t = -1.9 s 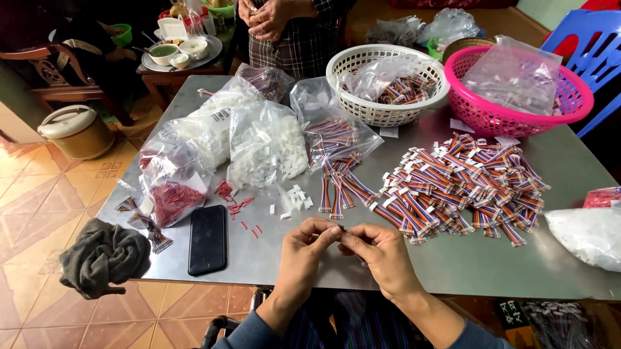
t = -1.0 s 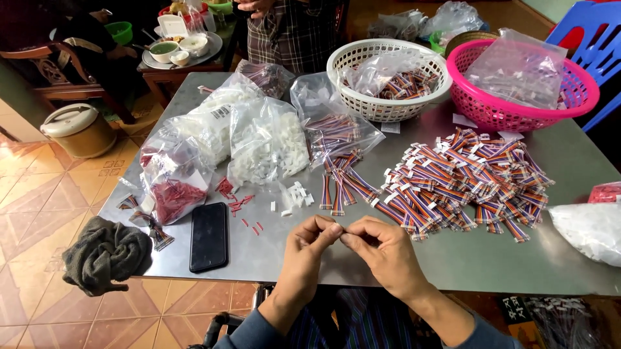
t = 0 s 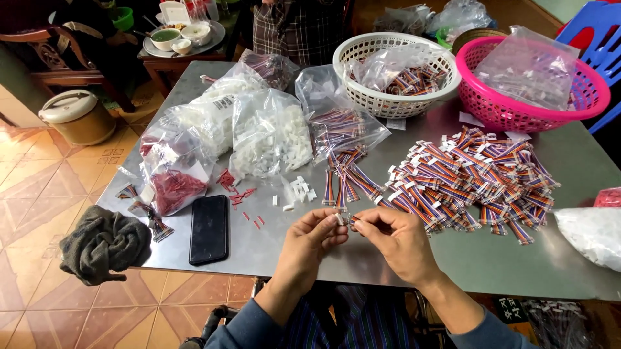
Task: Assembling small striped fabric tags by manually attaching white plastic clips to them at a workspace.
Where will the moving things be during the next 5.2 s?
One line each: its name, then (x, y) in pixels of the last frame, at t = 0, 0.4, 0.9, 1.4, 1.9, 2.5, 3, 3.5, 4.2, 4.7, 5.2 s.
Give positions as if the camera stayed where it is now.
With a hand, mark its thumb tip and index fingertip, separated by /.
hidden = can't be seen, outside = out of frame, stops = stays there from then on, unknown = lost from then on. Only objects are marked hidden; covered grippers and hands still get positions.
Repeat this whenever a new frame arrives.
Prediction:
striped ribbon cable: (353, 222) (349, 224) (349, 225) (353, 228) (355, 227) (351, 229) (349, 231) (349, 231) (345, 228) stops
left hand: (334, 218)/(339, 214) (336, 218)/(342, 211) (338, 220)/(344, 215) (342, 221)/(349, 219) (344, 229)/(347, 221) (341, 229)/(344, 221) (341, 229)/(346, 223) (343, 229)/(347, 223) (339, 227)/(342, 220) (339, 220)/(344, 226) (337, 218)/(338, 234)
right hand: (356, 225)/(352, 228) (352, 228)/(348, 230) (352, 228)/(349, 232) (354, 229)/(354, 240) (359, 230)/(357, 239) (353, 232)/(352, 240) (347, 235)/(350, 240) (351, 232)/(351, 237) (349, 230)/(346, 236) (347, 228)/(342, 239) (344, 228)/(342, 241)

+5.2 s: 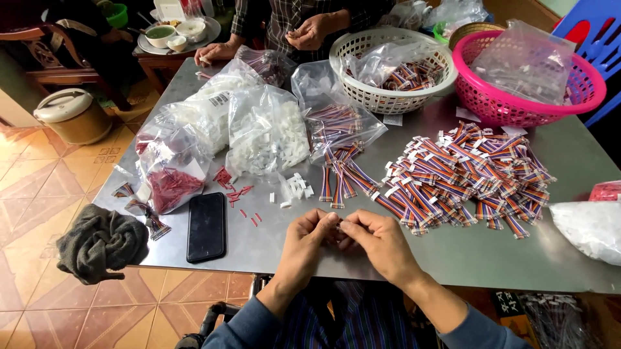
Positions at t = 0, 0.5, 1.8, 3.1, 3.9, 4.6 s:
striped ribbon cable: (338, 190) (338, 190) (331, 191) (357, 231) (355, 255) (351, 217)
left hand: (335, 215)/(336, 231) (335, 218)/(333, 233) (315, 201)/(311, 208) (354, 243)/(352, 241) (344, 229)/(341, 232) (300, 212)/(293, 198)
right hand: (342, 225)/(339, 238) (339, 234)/(341, 241) (353, 218)/(356, 199) (348, 222)/(354, 231) (337, 237)/(350, 251) (348, 218)/(349, 226)

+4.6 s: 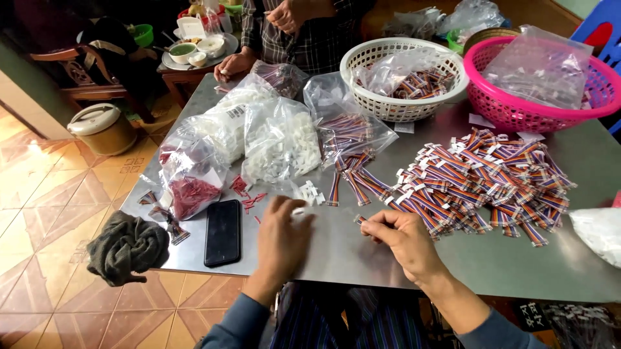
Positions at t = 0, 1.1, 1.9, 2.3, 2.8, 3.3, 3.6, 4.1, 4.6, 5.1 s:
left hand: (313, 218)/(306, 205) (333, 217)/(328, 216) (348, 220)/(352, 214) (349, 221)/(353, 217) (349, 221)/(354, 216) (349, 222)/(354, 218) (352, 226)/(356, 220) (352, 235)/(356, 223) stops

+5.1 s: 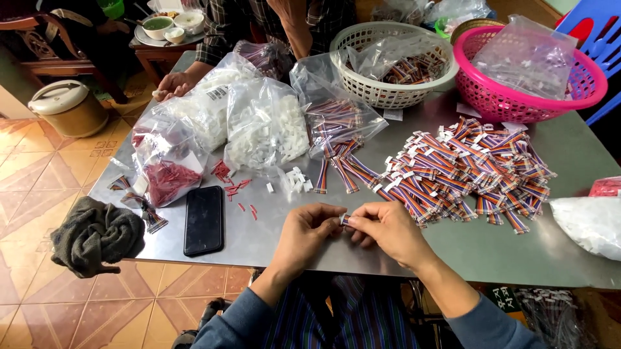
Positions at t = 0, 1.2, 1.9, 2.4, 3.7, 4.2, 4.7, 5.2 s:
striped ribbon cable: (321, 175) (321, 175) (321, 175) (321, 175) (316, 179) (332, 194) (350, 209) (349, 211)
left hand: (338, 220)/(344, 211) (339, 209)/(342, 222) (335, 209)/(337, 225) (336, 208)/(333, 226) (300, 186)/(296, 167) (305, 202)/(295, 194) (345, 233)/(335, 220) (348, 234)/(334, 200)
right hand: (351, 221)/(347, 226) (341, 216)/(336, 228) (338, 226)/(343, 233) (341, 220)/(343, 235) (372, 200)/(374, 191) (341, 221)/(349, 196) (339, 228)/(339, 230) (340, 227)/(342, 234)

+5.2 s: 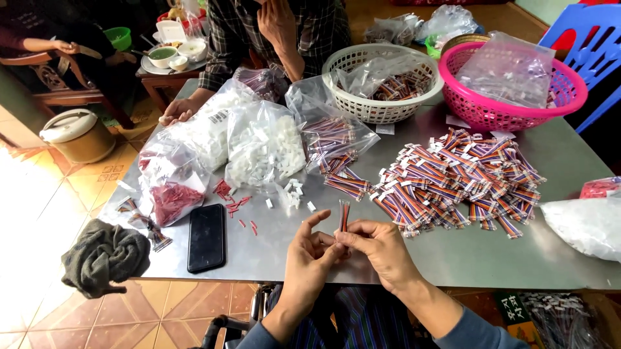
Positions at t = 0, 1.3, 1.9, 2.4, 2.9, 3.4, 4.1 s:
striped ribbon cable: (343, 221) (343, 254) (342, 260) (345, 260) (347, 232) (347, 239) (349, 267)
left hand: (344, 243)/(330, 212) (337, 230)/(338, 230) (340, 234)/(336, 237) (342, 233)/(335, 240) (349, 238)/(347, 253) (352, 243)/(348, 257) (341, 241)/(336, 245)
right hand: (336, 236)/(338, 244) (336, 239)/(341, 252) (332, 241)/(341, 256) (335, 242)/(344, 253) (343, 222)/(345, 227) (341, 227)/(344, 238) (331, 251)/(344, 260)

